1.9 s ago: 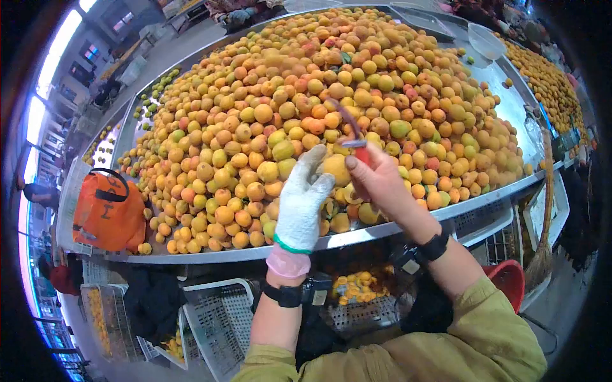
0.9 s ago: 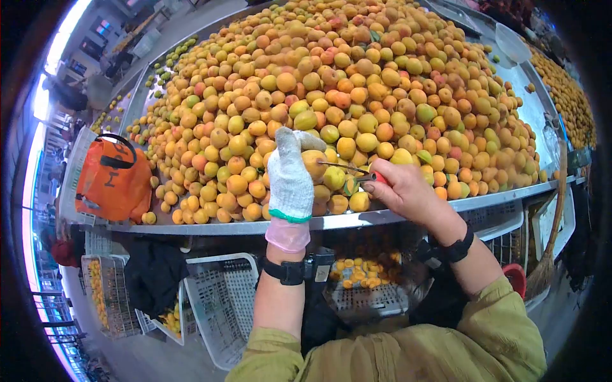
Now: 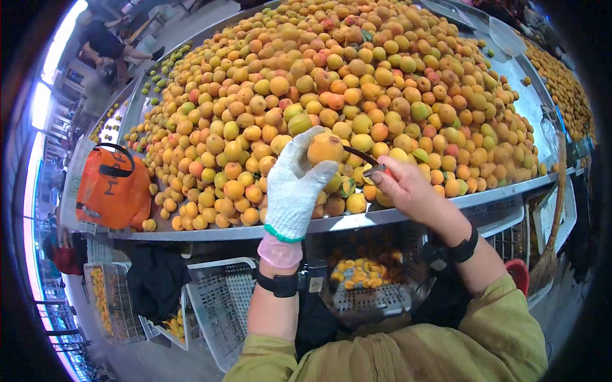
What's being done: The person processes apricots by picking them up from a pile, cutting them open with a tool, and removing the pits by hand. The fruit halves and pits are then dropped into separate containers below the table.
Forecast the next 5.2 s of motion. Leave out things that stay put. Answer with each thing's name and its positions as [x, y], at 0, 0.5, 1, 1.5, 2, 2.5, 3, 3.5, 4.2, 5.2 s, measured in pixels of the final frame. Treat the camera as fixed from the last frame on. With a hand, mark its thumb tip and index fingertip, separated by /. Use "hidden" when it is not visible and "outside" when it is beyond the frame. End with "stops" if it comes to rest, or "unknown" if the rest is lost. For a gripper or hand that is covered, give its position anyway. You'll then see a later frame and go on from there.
red-handled curved knife: [376, 166] [366, 167] [401, 122] [369, 151] [377, 135] [413, 120] [471, 109] [475, 128] [470, 119] [426, 116]
yellow-orange apricot: [325, 150] [346, 146] [355, 142] [351, 166] [362, 163] hidden hidden hidden hidden [397, 132]
left hand: [334, 162]/[320, 132] [336, 151]/[350, 140] [352, 149]/[342, 121] [340, 156]/[323, 137] [349, 137]/[349, 146] [406, 111]/[406, 132] [407, 88]/[410, 100] [472, 115]/[469, 132] [473, 111]/[469, 126] [390, 136]/[383, 112]
right hand: [369, 179]/[381, 177] [358, 182]/[367, 179] [394, 130]/[381, 145] [350, 170]/[364, 153] [362, 148]/[354, 168] [407, 125]/[383, 132] [471, 118]/[466, 121] [480, 130]/[453, 127] [474, 119]/[446, 125] [423, 124]/[412, 135]

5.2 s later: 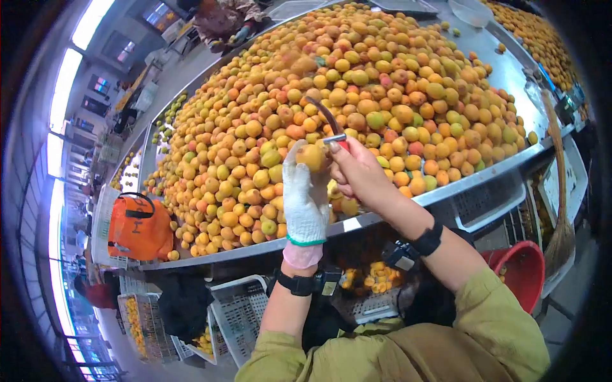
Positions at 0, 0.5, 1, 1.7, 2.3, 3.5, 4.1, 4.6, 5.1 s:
red-handled curved knife: [337, 136] [281, 192] [281, 194] [291, 179] [291, 186] [295, 190] [302, 176] [287, 187] [291, 201]
yellow-orange apricot: [312, 158] [258, 189] [257, 190] [281, 174] [276, 183] [283, 177] [251, 175] [285, 190] [267, 198]
left hand: [301, 164]/[302, 143] [220, 186]/[257, 170] [221, 187]/[257, 169] [268, 178]/[276, 163] [269, 186]/[278, 167] [273, 179]/[290, 164] [236, 181]/[251, 166] [285, 184]/[281, 168] [241, 183]/[269, 180]
right hand: [333, 144]/[329, 155] [291, 202]/[309, 197] [291, 203]/[307, 197] [298, 188]/[311, 185] [302, 196]/[315, 196] [302, 201]/[311, 197] [305, 193]/[316, 184] [287, 207]/[299, 183] [303, 210]/[318, 200]

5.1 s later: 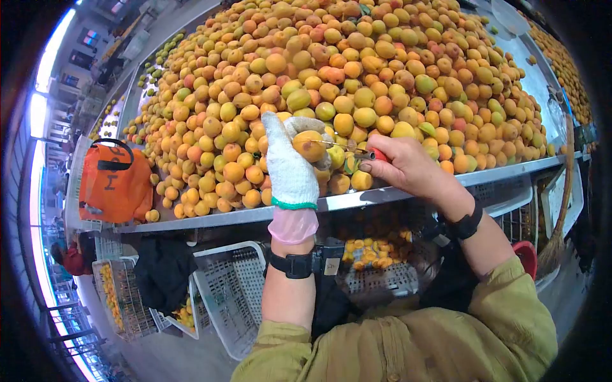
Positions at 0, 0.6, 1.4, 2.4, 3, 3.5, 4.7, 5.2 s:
red-handled curved knife: [365, 153] [374, 138] [363, 147] [347, 128] stops
yellow-orange apricot: [309, 146] [317, 125] [344, 126] [368, 131] [354, 147] [355, 151] hidden [376, 86]
left hand: [275, 120]/[312, 121] [309, 123]/[312, 104] [326, 128]/[347, 114] [356, 125]/[357, 115] [354, 139]/[326, 119] [350, 137]/[333, 122] [463, 77]/[453, 94] [354, 43]/[380, 55]
right hand: [361, 168]/[379, 158] [366, 149]/[381, 157] [356, 158]/[365, 160] [367, 117]/[376, 119] [344, 157]/[362, 132] [350, 147]/[357, 143] [456, 81]/[438, 106] [460, 79]/[447, 113]

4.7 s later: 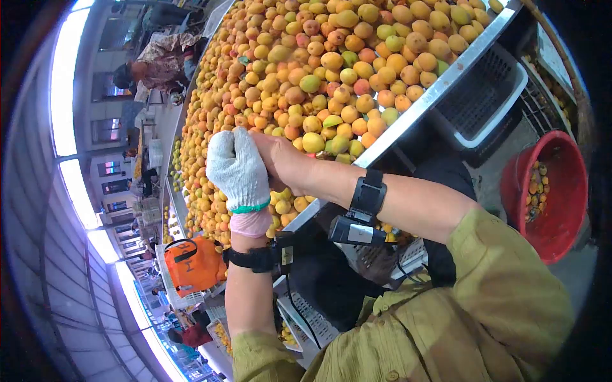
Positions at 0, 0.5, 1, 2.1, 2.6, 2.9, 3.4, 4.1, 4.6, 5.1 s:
red-handled curved knife: [270, 173] [270, 173] [270, 173] [270, 173] [270, 173] [270, 173] [252, 157] [223, 190] [229, 190] [273, 170]
yellow-orange apricot: hidden [223, 175] [247, 193] hidden hidden hidden hidden hidden hidden hidden
yellow apricot half without pit: hidden [254, 157] [300, 243] hidden hidden hidden hidden hidden hidden hidden
left hand: [239, 129]/[242, 148] [197, 169]/[210, 161] [226, 196]/[233, 184] [227, 227]/[232, 218] [217, 241]/[217, 238] [215, 245]/[213, 242] [218, 247]/[214, 244] [213, 246]/[213, 238] [232, 224]/[219, 209] [230, 204]/[228, 188]
right hand: [243, 132]/[243, 164] [243, 127]/[246, 165] [275, 233]/[276, 212] [550, 287]/[557, 273] [512, 268]/[523, 239] [293, 178]/[298, 162] [259, 178]/[261, 168] [230, 214]/[233, 205] [225, 209]/[234, 207] [264, 186]/[274, 183]

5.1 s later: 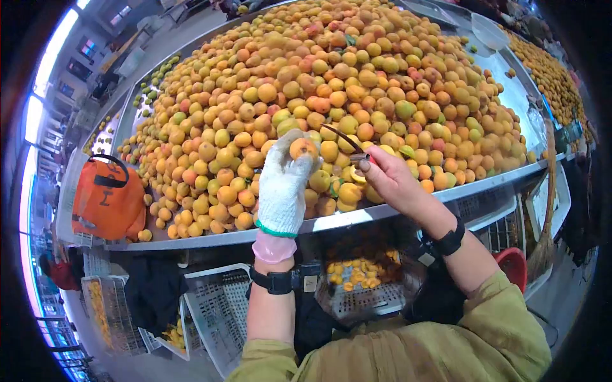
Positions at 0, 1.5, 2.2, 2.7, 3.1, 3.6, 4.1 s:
red-handled curved knife: [361, 155] [349, 168] [351, 164] [352, 167] [356, 162] [341, 180] [369, 139]
orange apricot: [304, 151] [326, 154] [329, 152] [322, 149] [333, 149] [297, 148] [353, 158]
left hand: [305, 155]/[299, 134] [324, 155]/[327, 140] [321, 151]/[328, 139] [315, 152]/[325, 139] [329, 153]/[324, 138] [288, 152]/[307, 136] [340, 154]/[340, 143]
right hand: [359, 164]/[364, 169] [345, 180]/[353, 176] [349, 180]/[358, 177] [346, 183]/[358, 179] [350, 177]/[362, 173] [338, 192]/[350, 186] [356, 151]/[358, 148]

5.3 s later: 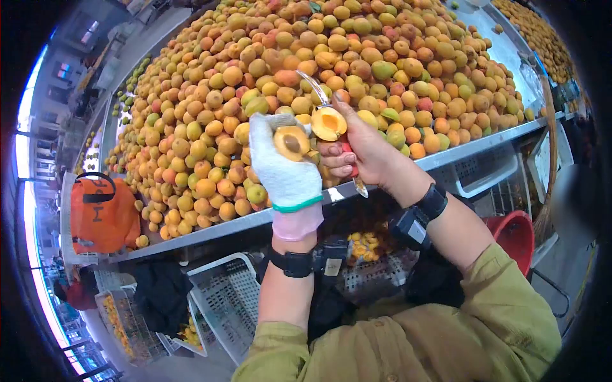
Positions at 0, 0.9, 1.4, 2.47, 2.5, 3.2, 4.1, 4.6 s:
red-handled curved knife: [335, 129] [342, 105] [345, 101] [400, 68] [401, 66] [366, 71] [322, 148] [394, 71]
orange apricot: [292, 143] [312, 141] hidden [339, 150] [342, 150] [345, 160] [309, 144] hidden
left hand: [287, 121]/[285, 116] [334, 135]/[315, 120] [325, 122]/[317, 118] [308, 120]/[346, 126] [312, 120]/[349, 126] [325, 124]/[346, 130] [276, 124]/[313, 116] [389, 181]/[378, 161]
right hand: [334, 98]/[325, 134] [335, 100]/[331, 124] [337, 100]/[332, 119] [384, 60]/[376, 82] [384, 59]/[376, 81] [349, 70]/[346, 85] [317, 158]/[321, 142] [367, 81]/[372, 83]

